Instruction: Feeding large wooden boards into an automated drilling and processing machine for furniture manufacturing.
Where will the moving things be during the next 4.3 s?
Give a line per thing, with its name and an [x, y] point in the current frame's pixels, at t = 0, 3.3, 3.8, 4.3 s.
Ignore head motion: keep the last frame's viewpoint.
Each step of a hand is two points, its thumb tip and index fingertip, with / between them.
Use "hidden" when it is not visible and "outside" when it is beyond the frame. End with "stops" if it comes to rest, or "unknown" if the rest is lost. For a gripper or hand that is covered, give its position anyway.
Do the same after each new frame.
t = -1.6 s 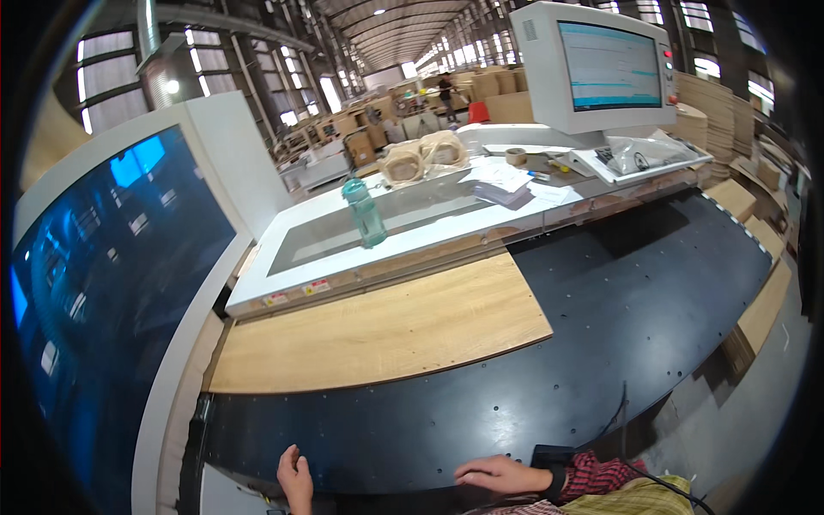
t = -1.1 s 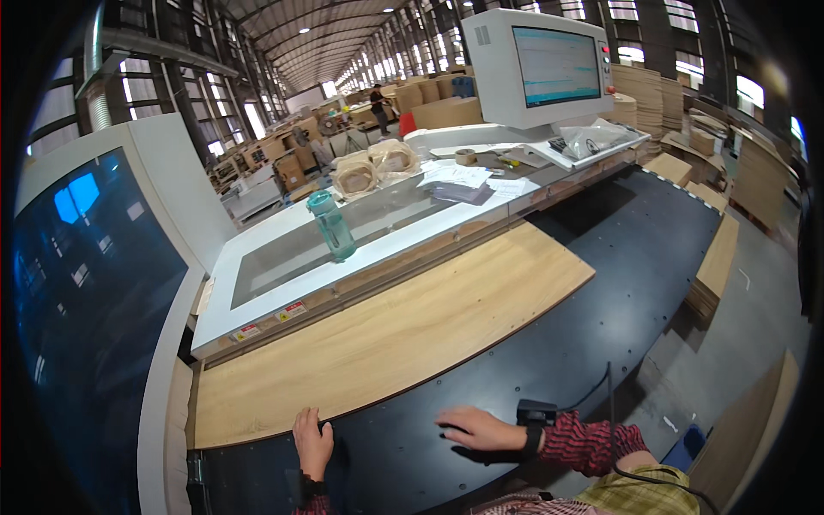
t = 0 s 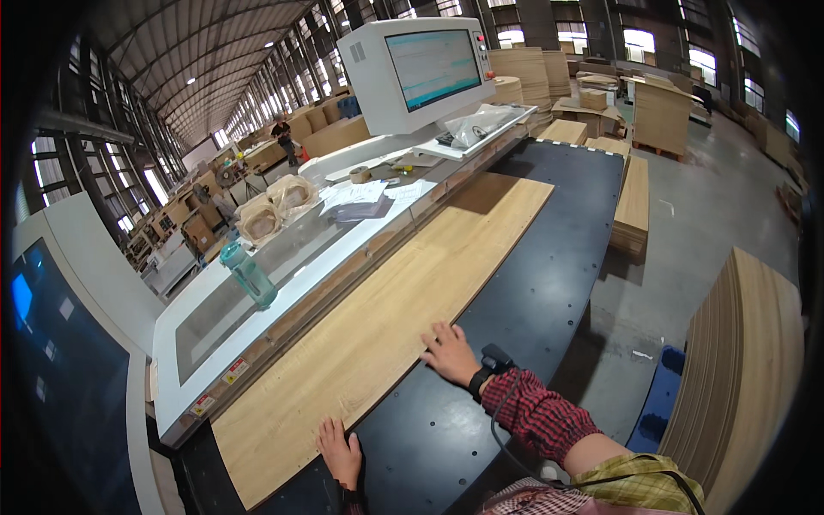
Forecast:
light oak wooden board: [380, 322] [788, 342] hidden [754, 443]
right hand: [425, 355]/[427, 334] [739, 412]/[734, 404] [719, 451]/[718, 444] [720, 448]/[715, 444]

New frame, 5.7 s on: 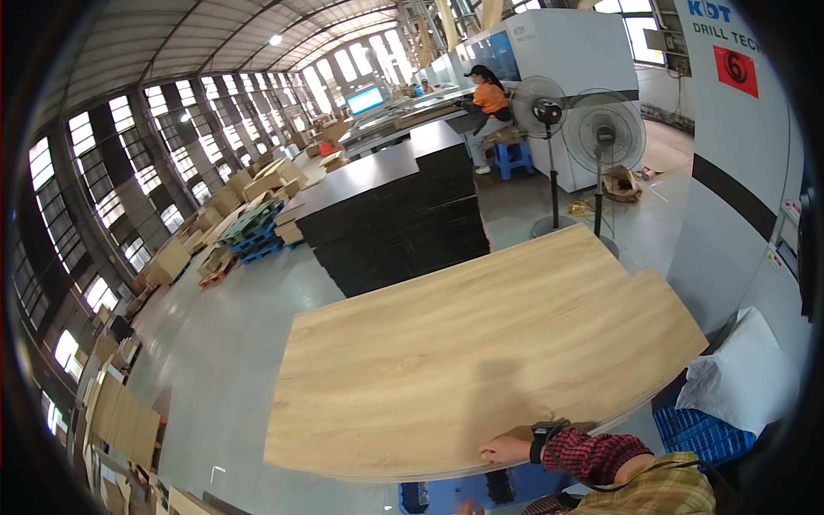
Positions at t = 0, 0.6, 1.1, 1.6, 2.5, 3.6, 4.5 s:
light oak wooden board: [496, 390] [457, 398] [446, 403] [496, 383] stops
left hand: [480, 510]/[472, 502] outside outside outside outside outside unknown
right hand: [487, 452]/[485, 450] [474, 436]/[483, 442] [415, 443]/[425, 444] outside outside outside unknown

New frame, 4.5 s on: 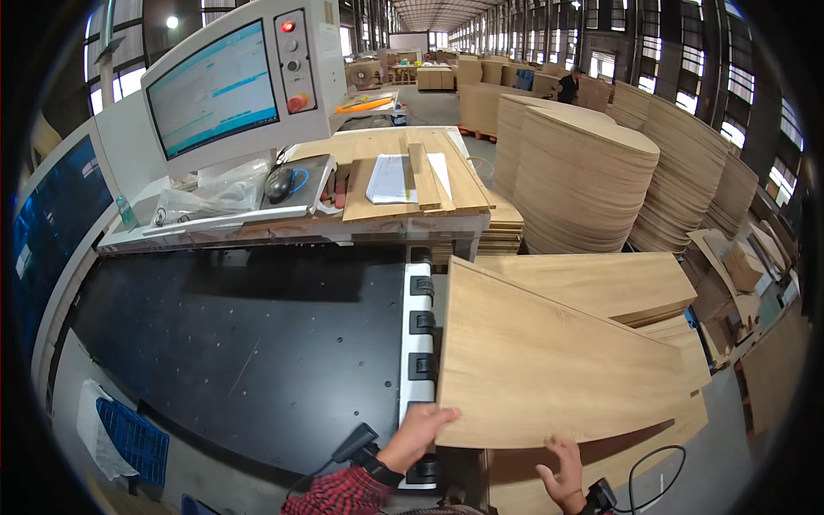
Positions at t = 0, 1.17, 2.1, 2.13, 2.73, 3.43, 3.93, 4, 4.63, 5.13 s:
light oak wooden board: [560, 371] [93, 353] [74, 350] [73, 351] [68, 323] [82, 291] [94, 280] [94, 279] [98, 277] [104, 277]
left hand: [457, 411]/[461, 414] [196, 395]/[188, 373] [131, 367]/[125, 358] [129, 366]/[123, 358] [106, 350]/[105, 344] [101, 331]/[100, 318] [104, 313]/[104, 300] [104, 311]/[103, 298] stops
right hand: [538, 466]/[552, 443] [234, 436]/[219, 411] [135, 377]/[127, 365] [134, 378]/[126, 366] [113, 354]/[111, 344] [120, 337]/[122, 318] [127, 318]/[126, 304] [125, 319]/[123, 305] [121, 313]/[120, 298] [117, 312]/[117, 299]

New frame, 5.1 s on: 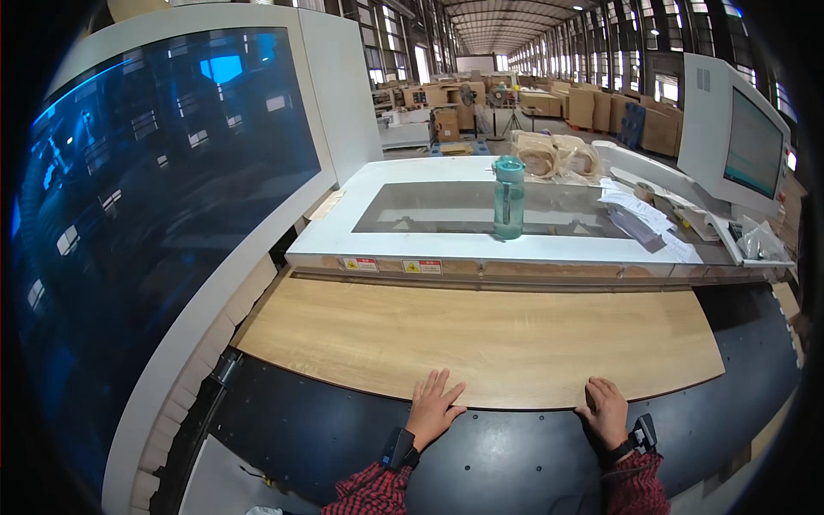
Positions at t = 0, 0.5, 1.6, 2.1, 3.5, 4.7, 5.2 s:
light oak wooden board: [483, 341] [484, 345] [467, 350] [372, 282] stops
left hand: [465, 407]/[463, 385] [466, 405]/[465, 382] [460, 411]/[461, 385] [505, 421]/[503, 397] unknown
right hand: [581, 410]/[593, 384] [583, 411]/[596, 386] [582, 411]/[590, 387] [548, 429]/[552, 420] unknown

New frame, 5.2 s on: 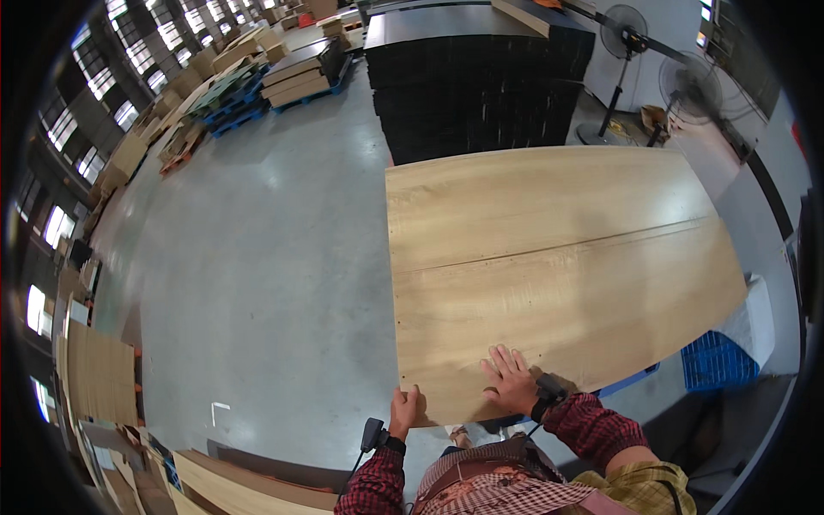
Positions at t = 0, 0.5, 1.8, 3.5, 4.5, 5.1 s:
light oak wooden board: [573, 324] [603, 311] [639, 287] [555, 297] stops
left hand: [415, 390]/[407, 387] [396, 389]/[393, 392] [413, 406]/[405, 398] [518, 459]/[514, 454] outside outside
right hand: [485, 394]/[488, 363] [519, 383]/[519, 364] [691, 318]/[688, 325] [592, 419]/[591, 423] [429, 428]/[412, 418] [426, 422]/[420, 414]

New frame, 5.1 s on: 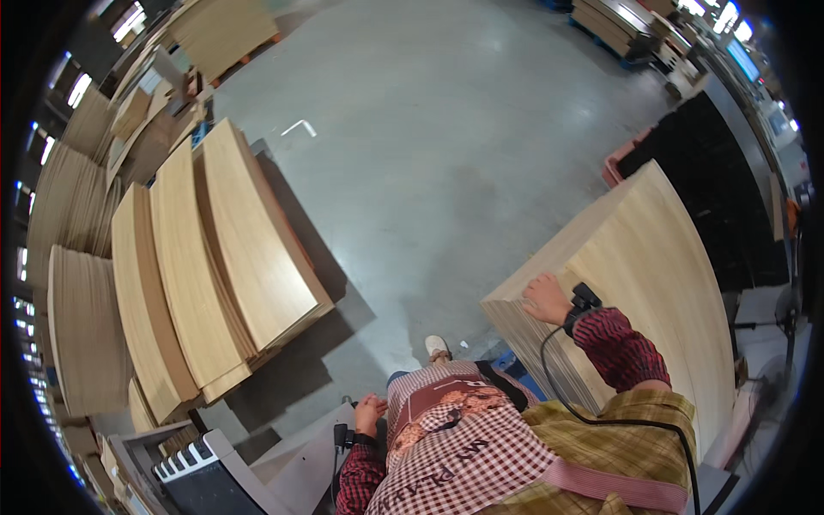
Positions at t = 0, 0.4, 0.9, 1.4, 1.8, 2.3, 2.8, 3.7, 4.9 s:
left hand: [372, 395]/[373, 393] [366, 382]/[373, 383] [339, 340]/[344, 340] [329, 347]/[334, 348] [342, 346]/[348, 347] [359, 363]/[365, 360] [376, 416]/[380, 412] [348, 451]/[347, 447] outside
right hand: [527, 307]/[530, 298] [527, 302]/[530, 291] [488, 289]/[491, 280] [425, 278]/[429, 275] [420, 251]/[425, 252] [403, 242]/[409, 245] [379, 298]/[387, 296] [264, 356]/[270, 356] [218, 477]/[218, 479]

